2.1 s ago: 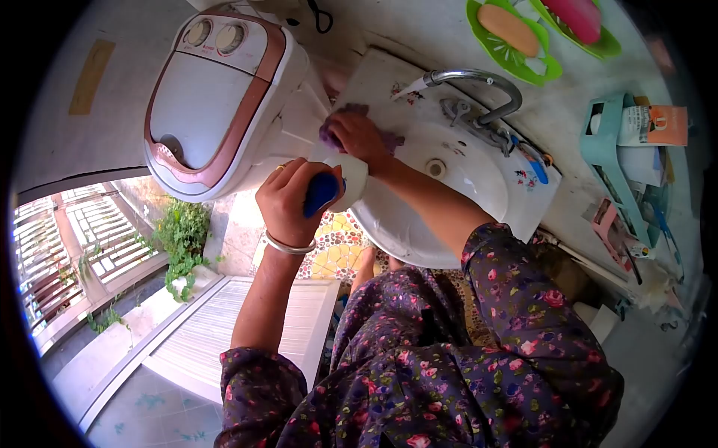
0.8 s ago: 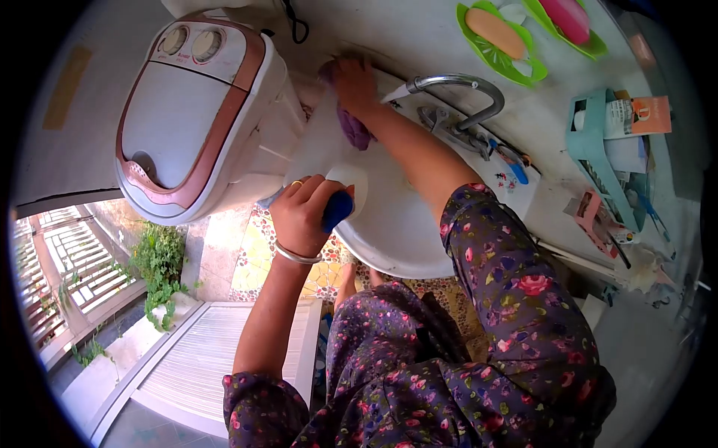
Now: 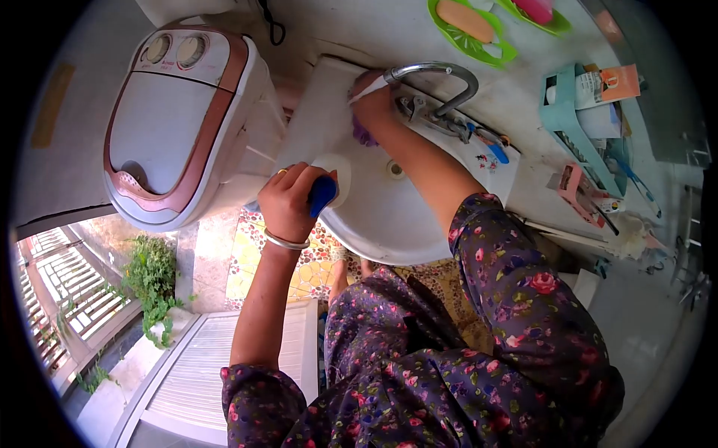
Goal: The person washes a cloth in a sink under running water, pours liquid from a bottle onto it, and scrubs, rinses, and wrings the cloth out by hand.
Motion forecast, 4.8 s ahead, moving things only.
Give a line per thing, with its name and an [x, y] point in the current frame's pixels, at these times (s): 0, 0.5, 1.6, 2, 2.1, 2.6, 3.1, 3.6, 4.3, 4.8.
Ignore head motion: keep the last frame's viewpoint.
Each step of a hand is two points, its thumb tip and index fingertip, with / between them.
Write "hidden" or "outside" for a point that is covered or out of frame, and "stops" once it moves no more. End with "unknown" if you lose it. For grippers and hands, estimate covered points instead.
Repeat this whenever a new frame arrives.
purple cloth: [363, 125] [374, 126] [378, 159] [362, 132] [363, 132] [411, 173] [420, 138] [396, 196] [416, 193] [347, 135]
white bottles with blue pumps: [331, 184] [333, 184] [364, 75] [357, 67] [358, 67] [363, 68] [354, 76] stops
curved chrome faucet spout: [442, 67] [442, 67] [442, 67] [442, 67] [442, 67] [442, 67] [442, 67] [453, 71] [480, 126] [480, 126]
left hand: [332, 177]/[321, 178] [332, 180]/[323, 178] [375, 42]/[358, 35] [371, 48]/[352, 15] [372, 49]/[348, 15] [370, 47]/[370, 17] [344, 130]/[339, 123] [449, 77]/[447, 52] [420, 180]/[409, 163] [342, 133]/[342, 123]
right hand: [366, 93]/[376, 93] [376, 98]/[381, 91] [365, 137]/[388, 113] [352, 102]/[373, 82] [351, 102]/[372, 84] [426, 149]/[424, 147] [400, 129]/[413, 119] [408, 181]/[408, 177] [423, 178]/[413, 178] [416, 194]/[409, 188]

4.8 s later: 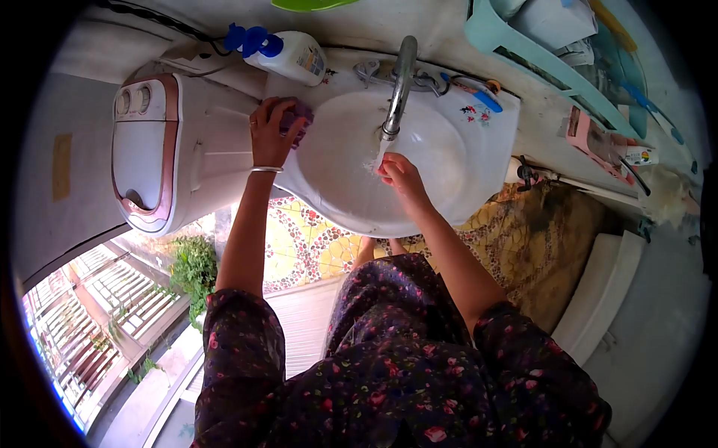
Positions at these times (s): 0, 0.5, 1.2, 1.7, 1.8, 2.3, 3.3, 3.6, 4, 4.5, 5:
purple cloth: [295, 120] [330, 195] [423, 123] [416, 103] [415, 106] [420, 141] [364, 206] [426, 197] [385, 182] [482, 128] [435, 82]
left hand: [290, 119]/[287, 110] [362, 212]/[349, 196] [434, 118]/[416, 118] [384, 84]/[363, 93] [391, 84]/[365, 94] [423, 135]/[408, 128] [367, 236]/[363, 224] [439, 220]/[432, 216] [368, 166]/[357, 165] [394, 150]/[391, 149] [350, 131]/[357, 129]
right hand: [385, 162]/[380, 157] [477, 180]/[473, 174] [522, 198]/[518, 192] [501, 204]/[496, 197] [502, 210]/[498, 203] [487, 204]/[482, 200] [390, 241]/[383, 240] [461, 217]/[453, 215] [403, 191]/[411, 180] [480, 100]/[476, 79] [374, 41]/[365, 46]

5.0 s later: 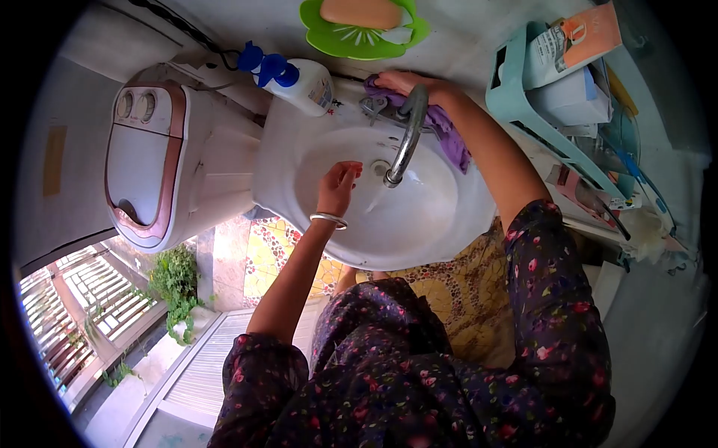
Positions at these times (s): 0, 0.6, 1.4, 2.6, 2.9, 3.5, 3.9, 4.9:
purple cloth: [438, 125] [464, 149] [468, 234] [372, 196] [394, 185] [391, 202] [377, 210] [377, 214]
left hand: [352, 168]/[358, 165] [327, 193]/[332, 186] [427, 238]/[416, 188] [352, 163]/[341, 161] [399, 199]/[382, 189] [406, 211]/[395, 205] [380, 181]/[371, 173] [367, 177]/[359, 170]
right hand: [384, 78]/[374, 81] [422, 102]/[423, 108] [523, 225]/[508, 204] [402, 184]/[390, 186] [412, 176]/[400, 185] [395, 178]/[382, 190] [390, 189]/[378, 191] [393, 198]/[383, 194]

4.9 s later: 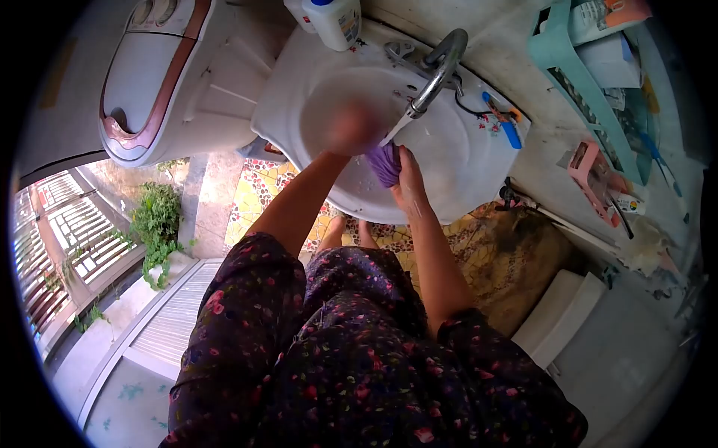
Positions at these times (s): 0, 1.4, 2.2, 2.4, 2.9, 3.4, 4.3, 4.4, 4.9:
purple cloth: [384, 160] [390, 136] [393, 147] [385, 182] [369, 166] [397, 175] [376, 139] [375, 126] [385, 186]
left hand: [380, 119]/[372, 112] [363, 123]/[343, 119] [400, 181]/[391, 168] [381, 209]/[381, 192] [359, 134]/[371, 134] [396, 190]/[400, 153] [378, 120]/[371, 112] [384, 119]/[369, 109] [371, 115]/[400, 125]
right hand: [404, 146]/[392, 142] [416, 148]/[430, 139] [417, 140]/[405, 145] [392, 151]/[376, 155] [402, 163]/[376, 163] [396, 161]/[382, 161] [372, 154]/[386, 153] [369, 158]/[397, 149] [402, 166]/[369, 173]

